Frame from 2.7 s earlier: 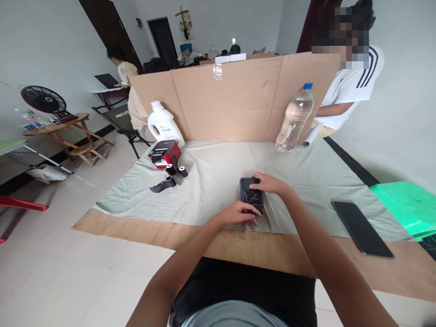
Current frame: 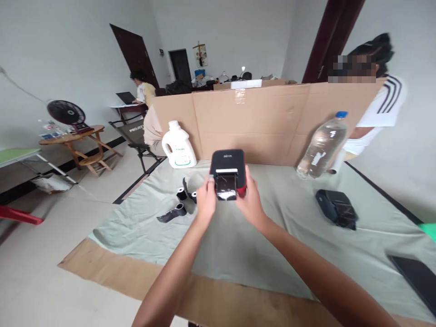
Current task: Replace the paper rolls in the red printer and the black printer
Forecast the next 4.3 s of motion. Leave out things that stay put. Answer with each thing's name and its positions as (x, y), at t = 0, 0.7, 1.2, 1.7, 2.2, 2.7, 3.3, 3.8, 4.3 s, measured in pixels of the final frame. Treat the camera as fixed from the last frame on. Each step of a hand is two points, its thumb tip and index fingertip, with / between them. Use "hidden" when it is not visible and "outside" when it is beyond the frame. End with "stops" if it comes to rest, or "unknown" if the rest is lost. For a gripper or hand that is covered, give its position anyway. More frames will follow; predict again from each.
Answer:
red printer with black lid: (228, 174) (273, 208) (274, 210) (274, 211) (272, 210) (272, 212) (268, 212) (267, 204) (259, 207)
black paper roll: hidden hidden hidden hidden hidden (271, 210) (267, 203) (187, 196) (161, 201)
left hand: (219, 183)/(224, 179) (258, 211)/(257, 199) (251, 217)/(258, 212) (253, 214)/(257, 206) (250, 213)/(260, 209) (251, 217)/(261, 211) (251, 218)/(259, 207) (245, 209)/(243, 196) (242, 210)/(243, 194)
right hand: (232, 190)/(244, 164) (276, 223)/(285, 202) (277, 225)/(290, 203) (277, 225)/(287, 204) (277, 225)/(289, 203) (288, 226)/(287, 208) (271, 204)/(269, 204) (189, 191)/(198, 195) (158, 205)/(158, 202)

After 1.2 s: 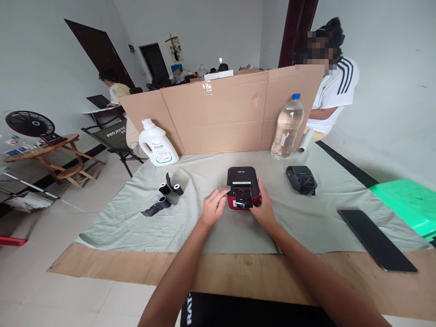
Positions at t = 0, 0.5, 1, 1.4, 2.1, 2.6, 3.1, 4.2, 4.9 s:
red printer with black lid: (243, 187) (244, 188) (243, 188) (241, 189) (237, 189) (238, 183) (229, 186) (238, 187) (241, 187)
black paper roll: hidden hidden hidden (241, 188) (238, 182) (160, 184) (145, 197) stops
black paper roll: (178, 189) (178, 189) (178, 189) (178, 189) (178, 189) (178, 189) (178, 189) (220, 187) (242, 183)
left hand: (223, 196)/(230, 191) (225, 193)/(230, 187) (224, 194)/(233, 189) (225, 197)/(233, 190) (225, 197)/(231, 187) (221, 192)/(219, 180) (218, 192)/(217, 178) (226, 195)/(222, 182) (236, 199)/(243, 193)
right hand: (249, 200)/(258, 180) (248, 200)/(255, 181) (248, 200)/(257, 179) (255, 199)/(254, 184) (243, 184)/(241, 183) (161, 180)/(171, 183) (141, 202)/(142, 199) (218, 184)/(218, 180) (240, 181)/(238, 183)

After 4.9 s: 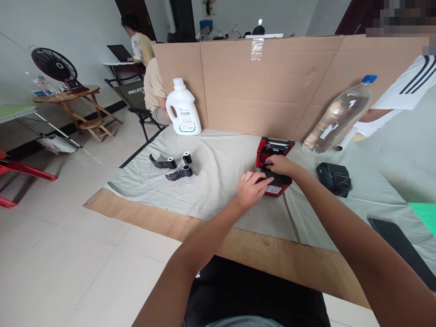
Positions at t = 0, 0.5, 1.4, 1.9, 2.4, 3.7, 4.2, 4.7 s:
red printer with black lid: (274, 173) (273, 171) (272, 173) (274, 173) (271, 173) (220, 137) (181, 136) (182, 136)
left hand: (266, 183)/(273, 179) (268, 187)/(274, 185) (267, 188)/(271, 178) (268, 186)/(262, 161) (260, 166)/(258, 155) (211, 139)/(214, 125) (174, 134)/(179, 126) (174, 136)/(179, 128)
right hand: (268, 167)/(265, 169) (281, 149)/(279, 144) (284, 175)/(282, 162) (292, 178)/(292, 165) (285, 173)/(285, 159) (222, 152)/(232, 127) (180, 143)/(187, 127) (181, 144)/(190, 128)

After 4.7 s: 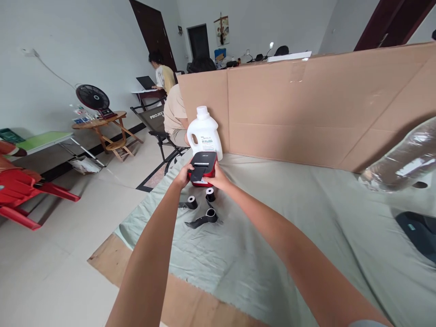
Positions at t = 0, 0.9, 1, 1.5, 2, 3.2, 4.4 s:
black portable printer: (419, 233) (409, 237) (386, 236) (326, 245) (327, 255) (330, 256) (333, 257)
left hand: (194, 170)/(200, 159) (314, 245)/(323, 230) (332, 244)/(335, 230) (314, 241)/(323, 228) (310, 249)/(319, 236) (307, 256)/(317, 234) (308, 251)/(313, 237)
right hand: (202, 179)/(211, 158) (417, 247)/outside (396, 250)/outside (333, 257)/(369, 244) (370, 251)/(365, 232) (369, 241)/(348, 229) (366, 235)/(349, 222)

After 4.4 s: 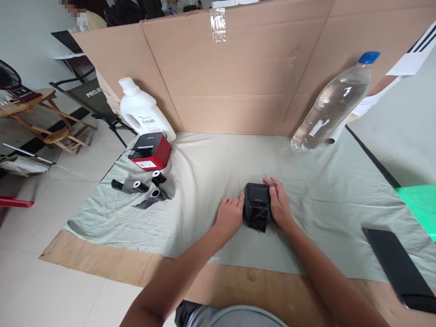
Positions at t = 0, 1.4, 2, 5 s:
black paper roll: hidden hidden (256, 194) (174, 169)
black paper roll: (158, 177) (158, 177) (158, 177) (239, 189)
left hand: (238, 206)/(244, 194) (236, 204)/(246, 194) (238, 205)/(246, 194) (240, 197)/(240, 188)
right hand: (272, 186)/(268, 178) (269, 195)/(267, 181) (260, 195)/(258, 194) (243, 188)/(234, 176)

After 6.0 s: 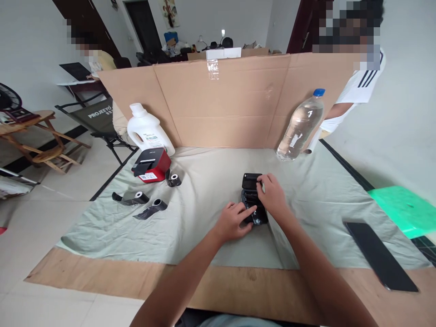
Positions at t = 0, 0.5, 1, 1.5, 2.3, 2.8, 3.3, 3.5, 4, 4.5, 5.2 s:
black portable printer: (253, 201) (253, 206) (252, 207) (253, 209) (303, 187) (312, 190) stops
red printer with black lid: (152, 165) (152, 165) (152, 165) (152, 165) (152, 165) (152, 165) (152, 165) (152, 164) (151, 164) (170, 150) (249, 191)
left hand: (252, 222)/(256, 208) (252, 226)/(258, 225) (252, 228)/(256, 229) (252, 228)/(257, 229) (261, 238)/(265, 219) (242, 218)/(246, 207) (132, 158)/(131, 163) (139, 160)/(138, 163) (137, 163)/(141, 164) (152, 149)/(158, 151) (233, 190)/(237, 187)
right hand: (258, 184)/(254, 181) (266, 200)/(258, 195) (257, 198)/(252, 189) (253, 201)/(252, 190) (300, 192)/(313, 176) (306, 191)/(325, 175) (232, 192)/(229, 182) (179, 170)/(174, 166) (150, 175)/(159, 161) (170, 166)/(183, 138) (250, 209)/(265, 185)

